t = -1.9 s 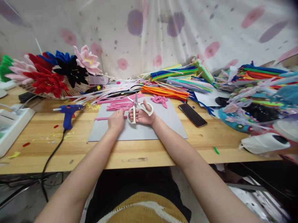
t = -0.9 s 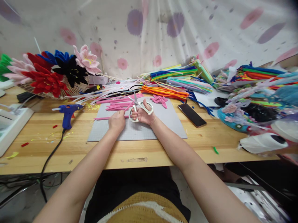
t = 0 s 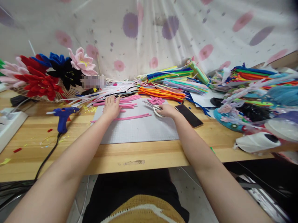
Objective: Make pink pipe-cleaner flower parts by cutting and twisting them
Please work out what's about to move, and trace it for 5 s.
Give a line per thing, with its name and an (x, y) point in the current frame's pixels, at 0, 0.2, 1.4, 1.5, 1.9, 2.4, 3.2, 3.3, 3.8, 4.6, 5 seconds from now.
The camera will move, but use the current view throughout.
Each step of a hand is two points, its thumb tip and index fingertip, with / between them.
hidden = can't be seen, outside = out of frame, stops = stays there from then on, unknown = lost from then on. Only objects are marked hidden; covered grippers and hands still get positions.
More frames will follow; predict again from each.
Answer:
white-handled scissors: (154, 108) (155, 109) (159, 110) (159, 110) (159, 110) (159, 110) (156, 110) (155, 109) (157, 108) (133, 108) (134, 108)
pink pipe cleaner: (129, 118) (126, 118) (128, 100) (128, 96) (127, 102) (127, 102) (120, 103) (119, 103) (117, 105) (125, 110) (127, 111)
left hand: (121, 106)/(120, 97) (122, 112)/(121, 113) (118, 106)/(119, 110) (120, 105)/(123, 110) (127, 107)/(130, 109) (127, 107)/(130, 108) (120, 107)/(122, 110) (120, 106)/(121, 110) (119, 108)/(120, 112) (125, 113)/(124, 114) (126, 118)/(125, 117)
right hand: (156, 111)/(158, 112) (159, 111)/(158, 109) (138, 101)/(139, 104) (135, 101)/(137, 104) (127, 107)/(128, 109) (128, 106)/(130, 108) (159, 111)/(159, 110) (161, 113)/(160, 110) (160, 111)/(160, 109) (137, 100)/(128, 112) (139, 101)/(129, 113)

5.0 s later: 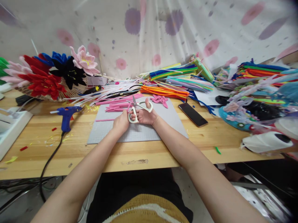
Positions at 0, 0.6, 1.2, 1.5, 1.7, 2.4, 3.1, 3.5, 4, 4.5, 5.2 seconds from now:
white-handled scissors: (136, 107) (136, 107) (137, 107) (138, 108) (146, 105) (157, 107) (159, 108) (161, 109) (161, 109) (161, 109) (158, 108)
pink pipe cleaner: (129, 110) (129, 110) (129, 110) (125, 110) (119, 103) hidden hidden hidden hidden hidden hidden
pink pipe cleaner: (112, 120) (112, 120) (112, 120) (112, 120) (112, 120) (124, 120) (128, 102) (130, 96) (130, 102) (132, 109) (124, 110)
left hand: (129, 116)/(128, 115) (127, 117)/(128, 117) (125, 116)/(126, 117) (122, 115)/(123, 115) (119, 105)/(119, 106) (119, 120)/(118, 120) (118, 107)/(117, 112) (129, 107)/(132, 110) (132, 107)/(134, 111) (128, 115)/(129, 119) (120, 116)/(121, 116)
right hand: (141, 99)/(131, 112) (141, 101)/(130, 114) (139, 103)/(135, 112) (140, 101)/(136, 113) (147, 98)/(144, 112) (162, 111)/(162, 108) (143, 103)/(146, 107) (131, 105)/(134, 107) (128, 106)/(133, 108) (136, 103)/(140, 104) (164, 111)/(163, 109)

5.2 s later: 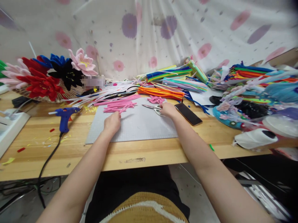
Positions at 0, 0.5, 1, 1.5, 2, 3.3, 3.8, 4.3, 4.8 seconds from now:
white-handled scissors: (155, 108) (151, 103) (132, 110) (133, 107) (134, 107) (154, 110) stops
left hand: (118, 116)/(119, 117) (117, 117)/(117, 118) (116, 115)/(116, 117) (120, 117)/(121, 118) (121, 117)/(122, 119) (122, 112)/(125, 109) (126, 115)/(129, 115) (130, 118)/(132, 118) (130, 119)/(132, 119)
right hand: (161, 111)/(160, 109) (149, 106)/(150, 109) (139, 101)/(129, 116) (139, 100)/(128, 111) (137, 102)/(132, 112) (136, 110)/(135, 106) (130, 107)/(132, 110) (128, 112)/(129, 113) (127, 113)/(128, 114)

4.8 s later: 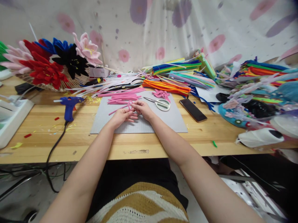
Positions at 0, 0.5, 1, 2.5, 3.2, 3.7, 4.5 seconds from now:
short pink pipe cleaner piece: (130, 106) (132, 108) (134, 109) (141, 109) stops
short pink pipe cleaner piece: (117, 111) (117, 111) (117, 111) (124, 107) (129, 101) (131, 101) (131, 107)
left hand: (134, 112)/(136, 112) (133, 113)/(135, 113) (135, 114)/(138, 115) (120, 109)/(118, 109) (125, 105)/(123, 103) (127, 107)/(128, 105) (135, 112)/(135, 113)
right hand: (131, 105)/(132, 107) (134, 103)/(128, 103) (133, 103)/(132, 105) (143, 102)/(143, 97) (135, 103)/(135, 104) (134, 100)/(134, 103) (130, 105)/(133, 108)

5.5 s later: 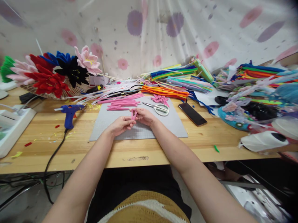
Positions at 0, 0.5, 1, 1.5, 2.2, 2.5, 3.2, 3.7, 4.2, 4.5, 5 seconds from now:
short pink pipe cleaner piece: (139, 116) (139, 116) (139, 116) (139, 116) (135, 111) (123, 111) stops
short pink pipe cleaner piece: (134, 115) (134, 114) (135, 112) (136, 112) (134, 111) (121, 109) stops
bunch of cut pink pipe cleaners: (122, 104) (122, 104) (122, 104) (122, 104) (122, 104) (122, 104) (122, 101) (121, 98) (120, 90) (117, 88) (115, 90)
left hand: (136, 122)/(137, 120) (136, 121)/(138, 118) (136, 117)/(136, 117) (135, 116)/(135, 115) (133, 113)/(133, 114) (122, 105)/(121, 103) (125, 105)/(125, 98) (121, 98)/(121, 97) (122, 94)/(120, 90) (120, 92)/(117, 93) (122, 85)/(119, 90)
right hand: (134, 109)/(131, 111) (133, 107)/(133, 110) (135, 104)/(136, 107) (140, 102)/(141, 107) (145, 104)/(144, 106) (145, 104)/(144, 106) (145, 104)/(143, 106) (145, 105)/(143, 106) (143, 106)/(142, 108) (141, 104)/(139, 104) (139, 104)/(137, 103)

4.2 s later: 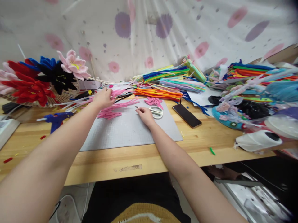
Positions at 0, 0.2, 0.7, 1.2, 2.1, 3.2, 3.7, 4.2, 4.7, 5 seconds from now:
bunch of cut pink pipe cleaners: (112, 94) (108, 93) (104, 95) (126, 108) (78, 107) (85, 113) (87, 112) (123, 113) (125, 114) (127, 112)
pink pipe cleaner: hidden hidden (107, 78) (132, 103) (134, 91) hidden hidden hidden hidden hidden
pair of pink pipe cleaner pieces: hidden hidden hidden hidden (110, 107) (111, 106) (121, 96) (126, 113) (137, 109) (137, 110)
left hand: (114, 99)/(112, 95) (112, 96)/(109, 97) (111, 90)/(108, 95) (130, 115)/(128, 117) (85, 103)/(84, 109) (91, 111)/(91, 113) (97, 107)/(96, 112) (130, 110)/(127, 112) (132, 111)/(130, 112) (131, 109)/(127, 109)
right hand: (137, 110)/(135, 112) (134, 108)/(132, 108) (132, 108)/(130, 107) (130, 113)/(127, 103) (137, 83)/(133, 88) (121, 106)/(119, 106) (127, 108)/(127, 106) (127, 117)/(128, 118) (137, 109)/(138, 110) (138, 110)/(139, 112)

